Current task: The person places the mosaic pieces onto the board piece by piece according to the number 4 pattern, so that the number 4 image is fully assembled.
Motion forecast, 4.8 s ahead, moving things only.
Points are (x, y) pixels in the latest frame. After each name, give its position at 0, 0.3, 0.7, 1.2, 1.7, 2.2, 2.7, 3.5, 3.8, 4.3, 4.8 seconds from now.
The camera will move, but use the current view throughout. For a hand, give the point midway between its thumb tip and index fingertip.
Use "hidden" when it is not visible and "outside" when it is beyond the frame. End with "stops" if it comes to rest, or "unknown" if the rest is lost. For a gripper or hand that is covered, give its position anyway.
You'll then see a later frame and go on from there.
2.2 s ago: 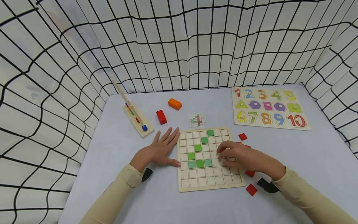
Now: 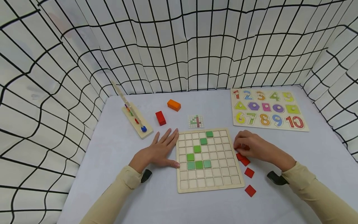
red square tile: hidden (233, 145) (222, 141) (211, 142) stops
red square tile: (241, 136) (241, 136) (241, 136) (241, 136) (241, 136) hidden hidden (243, 138) (241, 138) (239, 138) (232, 140)
right hand: (229, 151) (224, 148) (213, 145) (202, 144) (202, 143) (212, 142) (224, 141) (233, 142) (231, 142) (229, 142) (223, 144)

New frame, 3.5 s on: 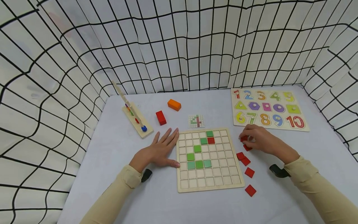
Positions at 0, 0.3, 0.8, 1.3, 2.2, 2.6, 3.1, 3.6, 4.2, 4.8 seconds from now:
red square tile: (244, 138) (241, 138) (239, 138) (232, 140) (211, 146) stops
right hand: (234, 142) (231, 142) (229, 142) (223, 144) (204, 150) (206, 151) (210, 152) (220, 152) (231, 159) (232, 160)

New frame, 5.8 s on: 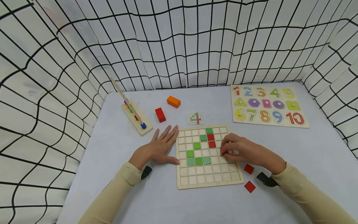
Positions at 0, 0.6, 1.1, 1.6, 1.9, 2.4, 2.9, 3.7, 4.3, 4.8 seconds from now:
red square tile: (224, 152) (212, 153) stops
red square tile: hidden (247, 144) (247, 144) (247, 144) (247, 144) (247, 144) (248, 145) (239, 149) (219, 158) (213, 158)
right hand: (217, 156) (205, 156) (204, 156) (216, 153) (222, 152) (234, 149) (239, 148) (231, 153) (212, 162) (206, 162)

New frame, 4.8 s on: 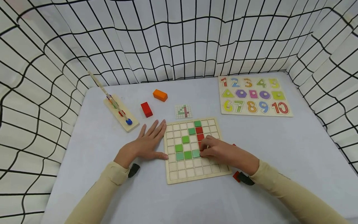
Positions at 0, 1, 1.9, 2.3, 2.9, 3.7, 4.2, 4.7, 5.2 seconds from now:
red square tile: (234, 150) (234, 150) (233, 149) (232, 150) (227, 154) (213, 160) (205, 162) stops
right hand: (195, 157) (216, 152) (227, 154) (226, 155) (220, 158) (207, 164) (198, 165) (199, 165) (207, 167)

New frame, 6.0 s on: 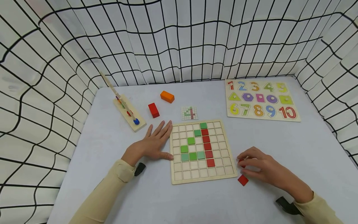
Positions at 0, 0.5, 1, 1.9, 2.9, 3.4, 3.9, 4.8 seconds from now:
red square tile: (241, 163) (243, 163) (236, 165) (218, 171) (212, 172) stops
right hand: (231, 170) (234, 168) (228, 171) (211, 178) (207, 180) (219, 180) (233, 185) (233, 182)

